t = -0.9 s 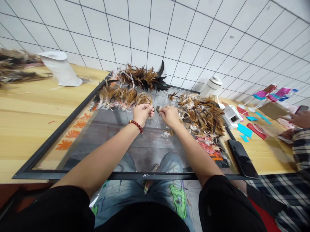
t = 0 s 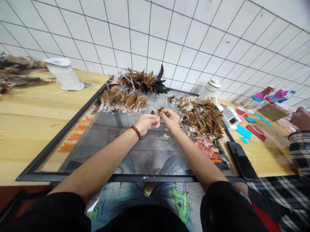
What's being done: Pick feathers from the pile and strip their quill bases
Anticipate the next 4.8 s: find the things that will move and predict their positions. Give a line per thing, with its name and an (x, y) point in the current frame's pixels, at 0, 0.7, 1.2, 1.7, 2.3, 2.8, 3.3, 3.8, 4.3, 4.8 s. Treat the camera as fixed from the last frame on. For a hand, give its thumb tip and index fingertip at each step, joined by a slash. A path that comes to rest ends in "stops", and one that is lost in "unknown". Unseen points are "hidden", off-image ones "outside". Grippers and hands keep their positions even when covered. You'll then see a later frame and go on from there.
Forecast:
small bunch of brown feathers: (158, 113) (158, 112) (158, 111) (156, 111) (152, 109) (150, 109) (156, 109) (153, 109) (149, 108) (162, 112)
small black feather: (162, 111) (163, 108) (162, 109) (164, 107) (159, 109) (159, 111) (163, 115) (162, 115) (153, 110) (153, 111)
left hand: (162, 119)/(160, 120) (158, 116)/(157, 117) (159, 116)/(156, 118) (156, 116)/(154, 114) (157, 114)/(155, 116) (154, 112)/(154, 114) (158, 115)/(157, 116) (156, 114)/(155, 116) (154, 113)/(152, 114) (160, 118)/(159, 119)
right hand: (160, 112)/(161, 113) (163, 113)/(163, 112) (162, 113)/(163, 113) (166, 109)/(169, 107) (161, 112)/(163, 109) (161, 113)/(163, 108) (158, 115)/(158, 117) (161, 115)/(160, 117) (163, 113)/(163, 115) (159, 113)/(160, 116)

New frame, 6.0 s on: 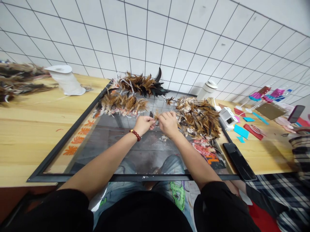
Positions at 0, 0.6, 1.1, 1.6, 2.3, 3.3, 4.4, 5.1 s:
small bunch of brown feathers: (156, 117) (143, 105) (143, 106) (147, 112) (146, 108) (151, 112) (148, 108) (147, 107)
small black feather: (151, 114) (151, 115) hidden hidden hidden hidden hidden (157, 132)
left hand: (157, 121)/(156, 121) (141, 108)/(140, 110) (146, 111)/(145, 112) (152, 116)/(150, 117) (150, 114)/(148, 115) (152, 116)/(150, 117) (152, 114)/(149, 117) (151, 113)/(148, 116)
right hand: (159, 119)/(156, 119) (156, 121)/(153, 117) (151, 117)/(148, 117) (154, 113)/(151, 110) (150, 114)/(149, 115) (154, 116)/(153, 115) (162, 113)/(161, 114) (158, 119)/(156, 119)

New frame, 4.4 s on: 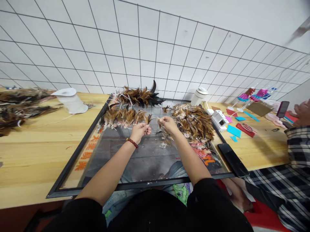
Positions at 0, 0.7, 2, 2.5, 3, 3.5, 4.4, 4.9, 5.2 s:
small bunch of brown feathers: (147, 119) (146, 118) (153, 123) (148, 121) (146, 120) (144, 119) (144, 119) (152, 121) (154, 125)
left hand: (151, 125)/(149, 127) (150, 124)/(148, 126) (155, 129)/(154, 130) (152, 125)/(151, 126) (151, 124)/(150, 125) (150, 123)/(149, 124) (148, 122)/(147, 124) (153, 127)/(150, 128) (155, 131)/(153, 132)
right hand: (160, 121)/(159, 123) (157, 128)/(155, 128) (154, 126)/(155, 128) (152, 128)/(152, 129) (152, 132)/(156, 134) (160, 124)/(159, 125) (157, 129)/(156, 130) stops

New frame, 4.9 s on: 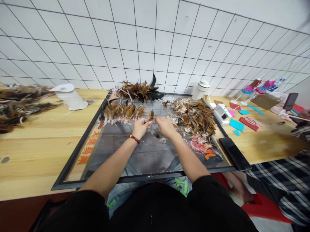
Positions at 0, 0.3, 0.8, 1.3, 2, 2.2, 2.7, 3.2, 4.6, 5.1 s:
small bunch of brown feathers: (151, 116) (154, 120) (142, 113) (146, 114) (147, 115) (147, 115) (151, 117) (142, 113) (153, 118) (145, 114)
left hand: (152, 122)/(149, 123) (155, 126)/(153, 127) (146, 117)/(146, 119) (150, 120)/(148, 123) (152, 121)/(150, 123) (151, 120)/(149, 123) (155, 123)/(152, 125) (148, 118)/(146, 121) (155, 123)/(152, 126) (151, 120)/(150, 122)
right hand: (158, 123)/(156, 123) (157, 123)/(156, 123) (158, 123)/(154, 121) (156, 124)/(154, 124) (154, 122)/(153, 123) (151, 126)/(152, 124) (155, 123)/(153, 122) (156, 126)/(155, 125) (153, 123)/(154, 123) (159, 125)/(154, 126)

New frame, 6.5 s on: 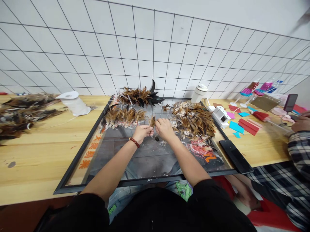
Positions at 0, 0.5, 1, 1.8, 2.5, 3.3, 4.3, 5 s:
small bunch of brown feathers: (153, 122) (145, 117) (147, 118) (145, 118) (144, 118) (149, 120) (157, 122) (147, 120)
left hand: (156, 127)/(153, 130) (149, 122)/(149, 125) (152, 123)/(150, 125) (151, 123)/(150, 124) (150, 122)/(149, 124) (154, 125)/(152, 127) (159, 130)/(160, 132) (153, 125)/(152, 126)
right hand: (156, 125)/(156, 125) (159, 127)/(157, 127) (158, 122)/(157, 123) (162, 125)/(159, 125) (156, 122)/(159, 120) (151, 124)/(158, 122) (155, 127)/(158, 128) (152, 127)/(153, 119)

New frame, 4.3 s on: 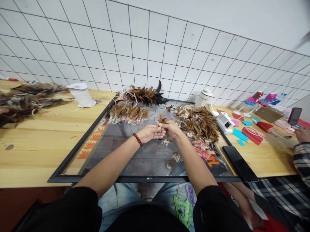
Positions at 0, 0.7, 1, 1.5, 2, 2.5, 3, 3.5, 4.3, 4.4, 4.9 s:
small bunch of brown feathers: (161, 121) (151, 117) (161, 121) (151, 117) (162, 123) (158, 118) (145, 114) (145, 115) (157, 118) (153, 116) (161, 121)
left hand: (162, 128)/(163, 130) (156, 123)/(156, 124) (162, 129)/(162, 130) (155, 124)/(155, 124) (161, 129)/(160, 131) (159, 124)/(158, 127) (148, 118)/(149, 120) (149, 119)/(150, 121) (159, 122)/(158, 124) (157, 121)/(156, 122) (160, 126)/(159, 127)
right hand: (158, 124)/(161, 126) (155, 124)/(157, 117) (157, 124)/(159, 126) (154, 127)/(156, 114) (159, 126)/(158, 127) (158, 120)/(158, 122) (160, 125)/(156, 124) (163, 122)/(162, 122) (158, 123)/(164, 121) (159, 122)/(164, 121) (159, 126)/(159, 126)

